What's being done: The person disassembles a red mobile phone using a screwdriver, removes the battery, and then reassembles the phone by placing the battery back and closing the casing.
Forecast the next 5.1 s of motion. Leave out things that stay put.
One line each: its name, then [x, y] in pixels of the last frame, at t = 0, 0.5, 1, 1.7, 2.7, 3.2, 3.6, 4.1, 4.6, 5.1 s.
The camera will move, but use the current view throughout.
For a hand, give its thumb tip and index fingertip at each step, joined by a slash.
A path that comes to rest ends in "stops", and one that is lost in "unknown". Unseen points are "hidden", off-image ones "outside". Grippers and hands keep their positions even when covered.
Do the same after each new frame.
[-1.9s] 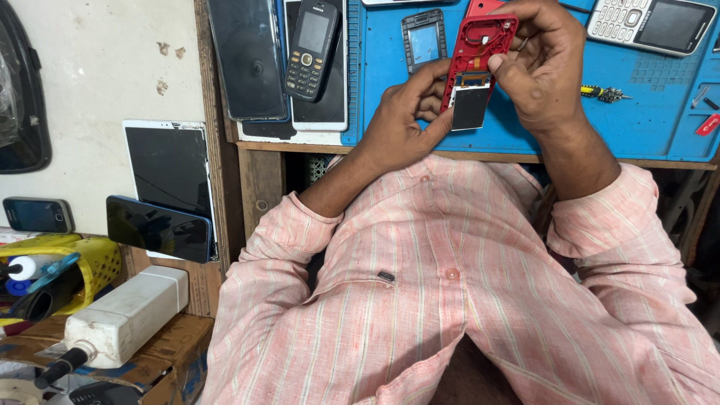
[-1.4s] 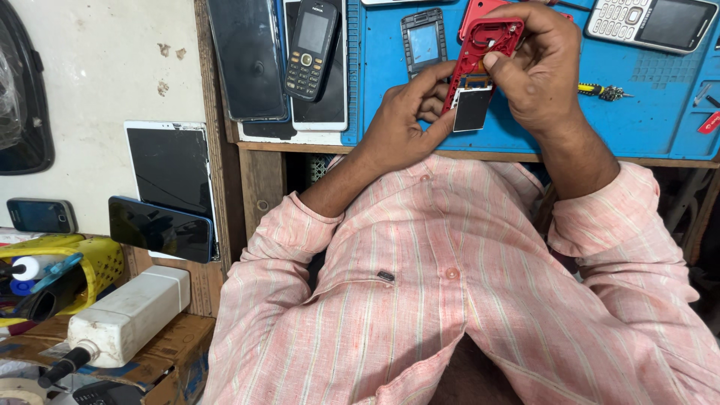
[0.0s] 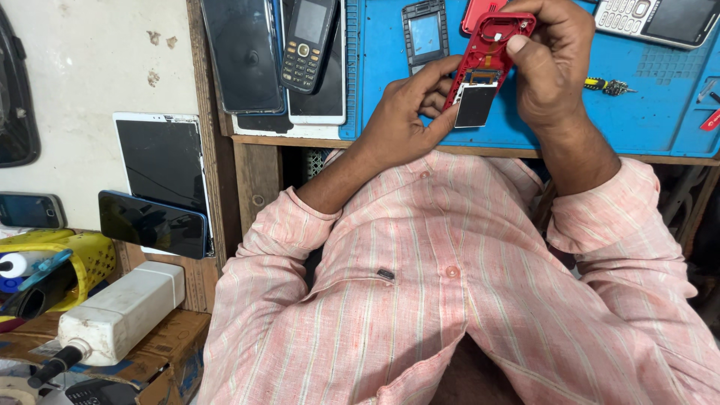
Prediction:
opened red mobile phone with attached screen: [486, 69] [483, 71] [487, 66] [467, 48] [474, 50] [474, 54] [473, 54] [475, 53] stops
left hand: [457, 110]/[464, 56] [463, 112]/[468, 60] [460, 110]/[466, 56] [455, 93]/[449, 40] [451, 99]/[453, 42] [453, 103]/[452, 43] [450, 102]/[455, 45] [451, 101]/[452, 44] [455, 104]/[462, 51] [455, 102]/[460, 44]
right hand: [515, 42]/[506, 21] [507, 39]/[505, 36] [511, 36]/[512, 13] [483, 87]/[502, 60] [518, 56]/[515, 54] [517, 44]/[488, 27] [507, 46]/[475, 37] [520, 38]/[506, 40] [516, 29]/[535, 7] [506, 35]/[513, 27]

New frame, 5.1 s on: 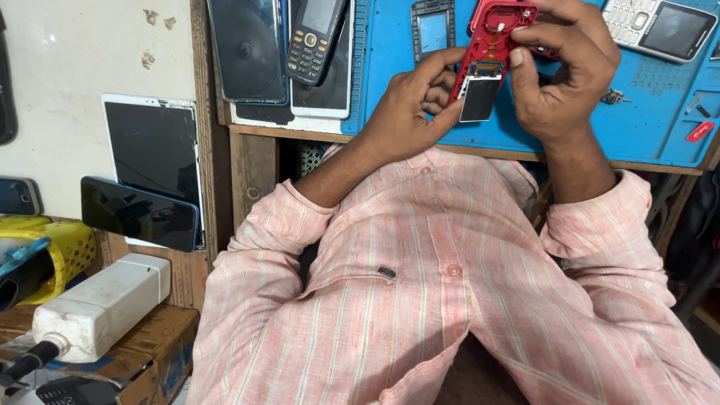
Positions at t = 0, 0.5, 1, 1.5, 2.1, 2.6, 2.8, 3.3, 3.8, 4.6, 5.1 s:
yellow and black screwdriver: [608, 96] [608, 96] [684, 68] [598, 44] [587, 64] outside outside outside outside [572, 6] outside
left hand: [461, 106]/[470, 49] [459, 95]/[462, 43] [459, 98]/[454, 32] [456, 105]/[459, 34] [455, 103]/[456, 32] [455, 104]/[461, 33] stops
right hand: [518, 42]/[525, 35] [585, 104]/[613, 82] [624, 63]/[661, 50] [551, 43]/[587, 23] [547, 61]/[580, 42] outside [528, 3]/outside [524, 11]/[532, 8] [521, 7]/[528, 9] [533, 7]/outside outside

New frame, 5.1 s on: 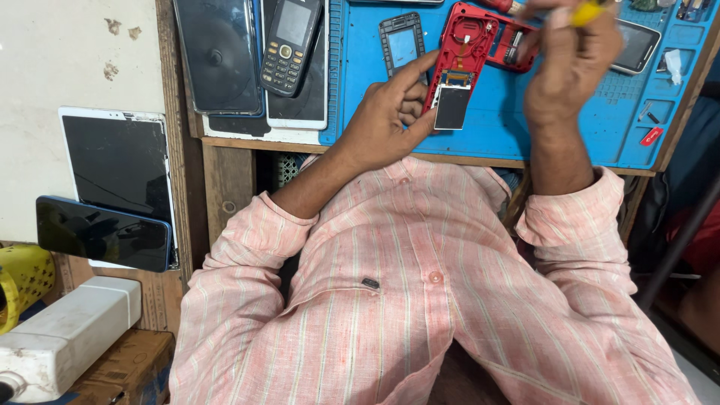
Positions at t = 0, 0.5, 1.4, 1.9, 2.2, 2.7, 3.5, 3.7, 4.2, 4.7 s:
yellow and black screwdriver: [587, 12] [583, 58] [578, 48] [599, 52] [595, 51] [587, 51] [575, 56] [570, 59] hidden hidden
right hand: [562, 12]/[544, 8] [540, 39]/[540, 27] [537, 37]/[536, 20] [556, 27]/[569, 8] [553, 17]/[559, 1] [530, 36]/[542, 19] [519, 39]/[534, 24] [513, 40]/[528, 26] [536, 40]/[537, 20] [487, 40]/[520, 9]

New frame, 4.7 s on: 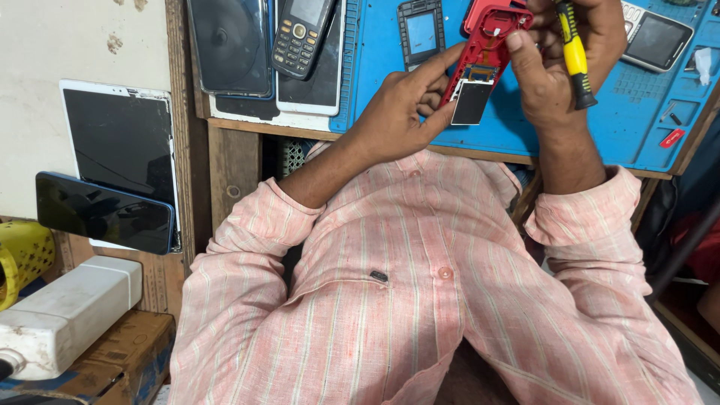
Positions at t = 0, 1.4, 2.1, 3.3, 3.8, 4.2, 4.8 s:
opened red mobile phone with attached screen: [485, 64] [475, 56] stops
yellow and black screwdriver: hidden [617, 66] [585, 76] [582, 76] [591, 81] [591, 78] [595, 68]
left hand: [452, 108]/[465, 37] [447, 96]/[451, 29] [446, 97]/[449, 29] [448, 98]/[454, 30] [450, 98]/[455, 34] [449, 101]/[457, 36] [450, 95]/[456, 29]
right hand: [518, 26]/outside [591, 26]/outside [530, 48]/[542, 29] [529, 49]/[541, 29] [544, 53]/[549, 35] [539, 53]/[548, 36] [539, 46]/[548, 36]

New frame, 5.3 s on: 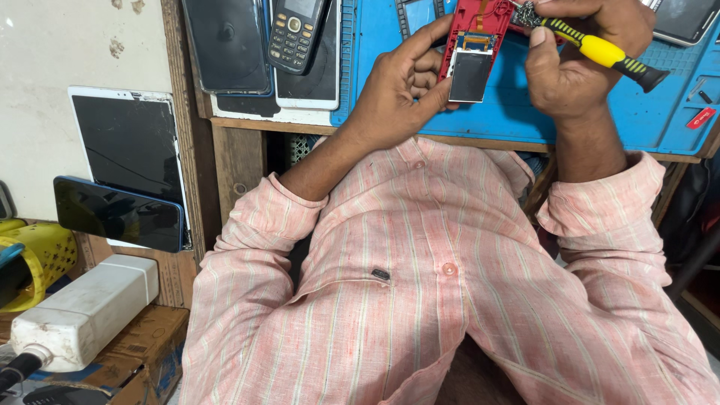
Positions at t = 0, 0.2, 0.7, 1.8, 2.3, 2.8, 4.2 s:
opened red mobile phone with attached screen: [477, 36] [481, 36] [481, 36] [483, 37] [486, 45] [484, 56] [488, 59]
yellow and black screwdriver: [596, 47] [588, 52] [586, 58] [656, 32] [648, 26] [562, 18] [539, 27]
left hand: [451, 82]/[454, 10] [453, 84]/[455, 15] [454, 84]/[456, 10] [453, 85]/[454, 10] [448, 74]/[459, 18] [450, 73]/[463, 24] [453, 72]/[471, 26]
right hand: [536, 29]/[543, 11] [535, 25]/[541, 13] [530, 30]/[540, 13] [583, 21]/[598, 2] [585, 11]/outside [570, 19]/[569, 8] [552, 22]/[555, 18]

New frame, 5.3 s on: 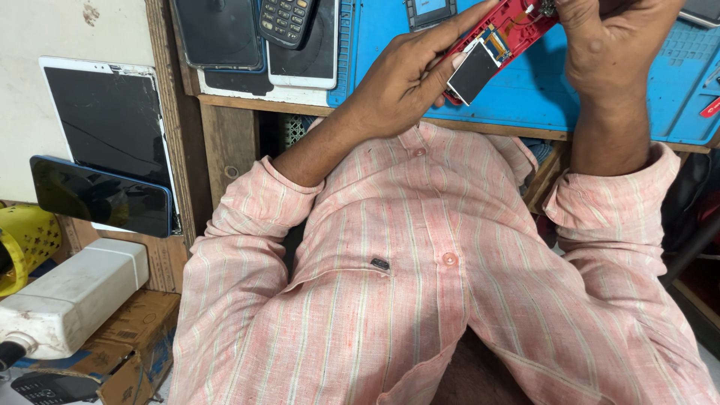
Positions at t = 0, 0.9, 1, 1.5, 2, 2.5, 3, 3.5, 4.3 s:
opened red mobile phone with attached screen: [498, 40] [492, 20] [488, 16] [488, 21] [475, 23] [471, 25] [449, 23] [443, 19] [451, 13]
yellow and black screwdriver: [548, 7] [588, 67] [594, 75] [583, 68] [532, 100] [591, 41] [601, 38] [592, 72] [593, 33]
left hand: [457, 57]/[483, 2] [455, 45]/outside [454, 44]/outside [459, 57]/outside [458, 55]/outside [470, 57]/outside [451, 43]/outside [439, 34]/outside [439, 30]/outside

